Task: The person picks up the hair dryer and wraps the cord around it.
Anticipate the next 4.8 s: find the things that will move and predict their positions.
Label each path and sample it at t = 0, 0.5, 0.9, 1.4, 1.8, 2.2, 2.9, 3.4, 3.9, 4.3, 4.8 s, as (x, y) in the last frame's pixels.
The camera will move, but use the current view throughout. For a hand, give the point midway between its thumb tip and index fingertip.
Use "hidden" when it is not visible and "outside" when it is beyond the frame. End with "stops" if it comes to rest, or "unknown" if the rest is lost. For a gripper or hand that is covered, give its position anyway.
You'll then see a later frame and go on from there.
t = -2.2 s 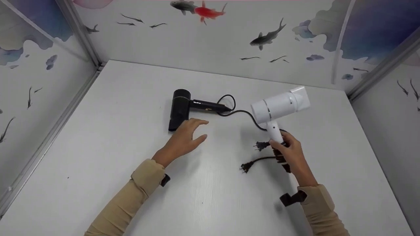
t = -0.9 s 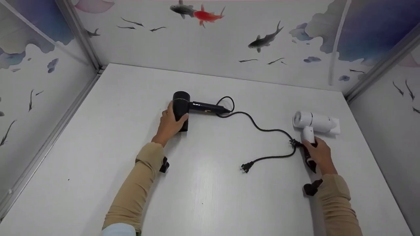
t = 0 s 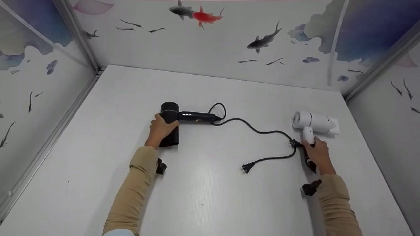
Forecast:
black hair dryer with cord: (180, 117) (191, 106) (211, 112) (217, 116) (209, 113) (204, 115) (211, 131) (208, 123) (200, 114) (202, 117) (209, 127)
left hand: (172, 118) (180, 112) (198, 114) (206, 117) (199, 115) (194, 116) (204, 122) (199, 118) (191, 112) (194, 114) (201, 120)
right hand: (308, 139) (283, 124) (275, 112) (259, 119) (241, 131) (250, 136) (267, 129) (262, 133) (246, 141) (253, 140) (263, 134)

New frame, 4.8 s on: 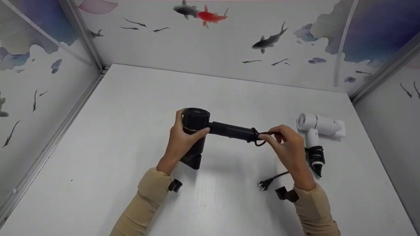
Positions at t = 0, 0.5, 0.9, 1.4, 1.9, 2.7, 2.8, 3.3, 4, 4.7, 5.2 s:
black hair dryer with cord: (212, 128) (214, 132) (215, 133) (211, 123) (203, 117) (211, 127) (213, 129) (215, 134) (213, 131) (205, 119) (205, 121)
left hand: (204, 121) (206, 124) (207, 124) (203, 118) (194, 114) (204, 120) (206, 121) (207, 125) (204, 121) (195, 115) (196, 116)
right hand: (267, 137) (269, 135) (266, 134) (252, 141) (242, 144) (259, 139) (261, 138) (267, 140) (257, 143) (243, 146) (254, 140)

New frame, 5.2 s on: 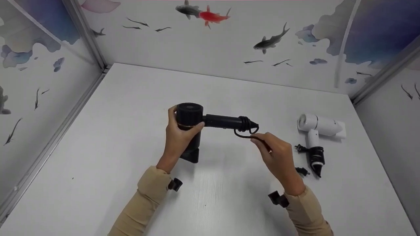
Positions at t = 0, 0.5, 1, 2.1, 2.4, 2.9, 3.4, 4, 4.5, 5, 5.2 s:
black hair dryer with cord: (206, 121) (215, 128) (222, 133) (214, 129) (208, 118) (201, 114) (208, 123) (216, 134) (218, 136) (212, 126) (210, 124)
left hand: (198, 116) (206, 121) (215, 124) (205, 120) (198, 114) (192, 111) (200, 117) (210, 125) (210, 125) (204, 120) (202, 118)
right hand: (255, 140) (271, 129) (270, 127) unknown

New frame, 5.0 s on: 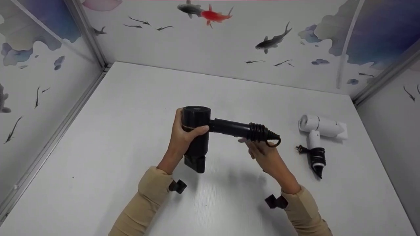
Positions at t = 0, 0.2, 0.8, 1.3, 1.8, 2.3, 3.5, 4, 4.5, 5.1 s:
black hair dryer with cord: (213, 126) (212, 124) (214, 127) (222, 136) (223, 143) (222, 141) (231, 143) (260, 128) (288, 128) (283, 128)
left hand: (205, 120) (203, 118) (206, 121) (215, 127) (217, 131) (217, 130) (227, 127) (215, 122) (210, 129) (209, 129)
right hand: (247, 143) (240, 144) (247, 152) (256, 147) (263, 148) (262, 147) (246, 160) (266, 145) (289, 142) (288, 137)

